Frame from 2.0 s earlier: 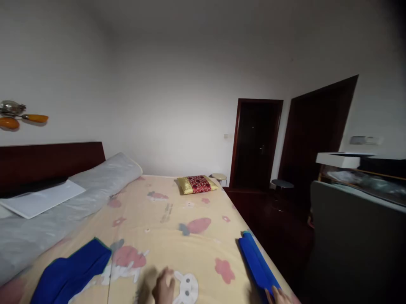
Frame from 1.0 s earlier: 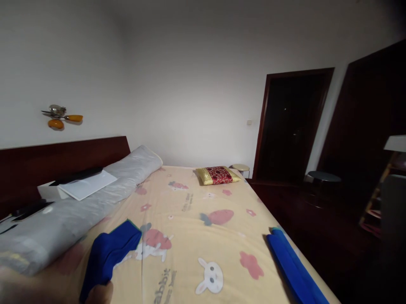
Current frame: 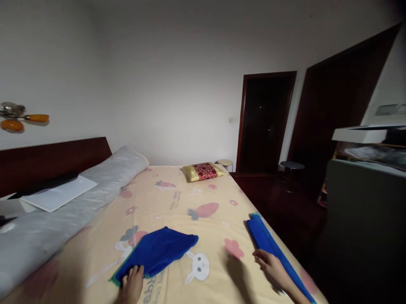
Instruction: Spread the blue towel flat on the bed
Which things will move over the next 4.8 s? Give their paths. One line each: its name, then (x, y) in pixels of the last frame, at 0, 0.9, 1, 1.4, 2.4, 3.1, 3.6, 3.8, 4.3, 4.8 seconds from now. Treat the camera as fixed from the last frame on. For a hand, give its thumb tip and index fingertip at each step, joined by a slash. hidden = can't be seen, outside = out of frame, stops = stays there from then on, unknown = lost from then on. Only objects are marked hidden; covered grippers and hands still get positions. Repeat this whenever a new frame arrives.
blue towel with green trim: (157, 251) (165, 253) (166, 253) (208, 277) (222, 298) (216, 299) (219, 296) (216, 295) outside outside
right hand: (255, 256)/(251, 257) (249, 258)/(246, 260) (247, 259)/(244, 260) (220, 292)/(213, 252) (218, 271)/(226, 286) (216, 282)/(222, 290) (220, 277)/(228, 288) (222, 286)/(227, 291) outside (229, 299)/(228, 301)

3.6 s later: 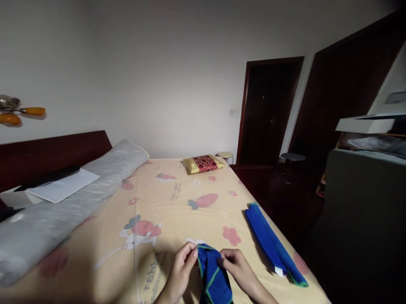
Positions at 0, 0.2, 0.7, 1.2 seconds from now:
right hand: (217, 260)/(224, 268) (219, 267)/(223, 271) (224, 283)/(228, 285) (225, 278)/(224, 280)

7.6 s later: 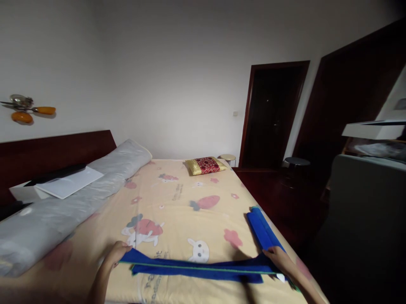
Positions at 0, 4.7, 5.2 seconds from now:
blue towel with green trim: (197, 269) hidden (196, 259)

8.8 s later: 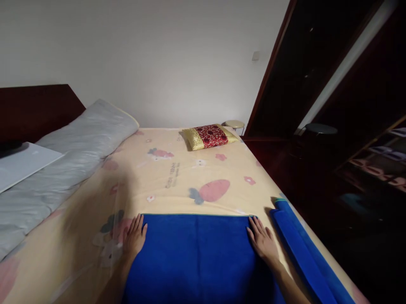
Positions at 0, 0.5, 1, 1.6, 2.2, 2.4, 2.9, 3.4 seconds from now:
left hand: (143, 225)/(141, 215) (196, 233)/(198, 219) (160, 225)/(156, 214) (200, 233)/(201, 219) (148, 221)/(141, 213) (177, 229)/(177, 214) (150, 248)/(150, 233) (196, 271)/(203, 256)
right hand: (249, 229)/(251, 219) (197, 233)/(195, 219) (240, 230)/(243, 217) (199, 233)/(197, 220) (247, 225)/(257, 216) (226, 229)/(233, 217) (242, 254)/(248, 236) (203, 268)/(203, 252)

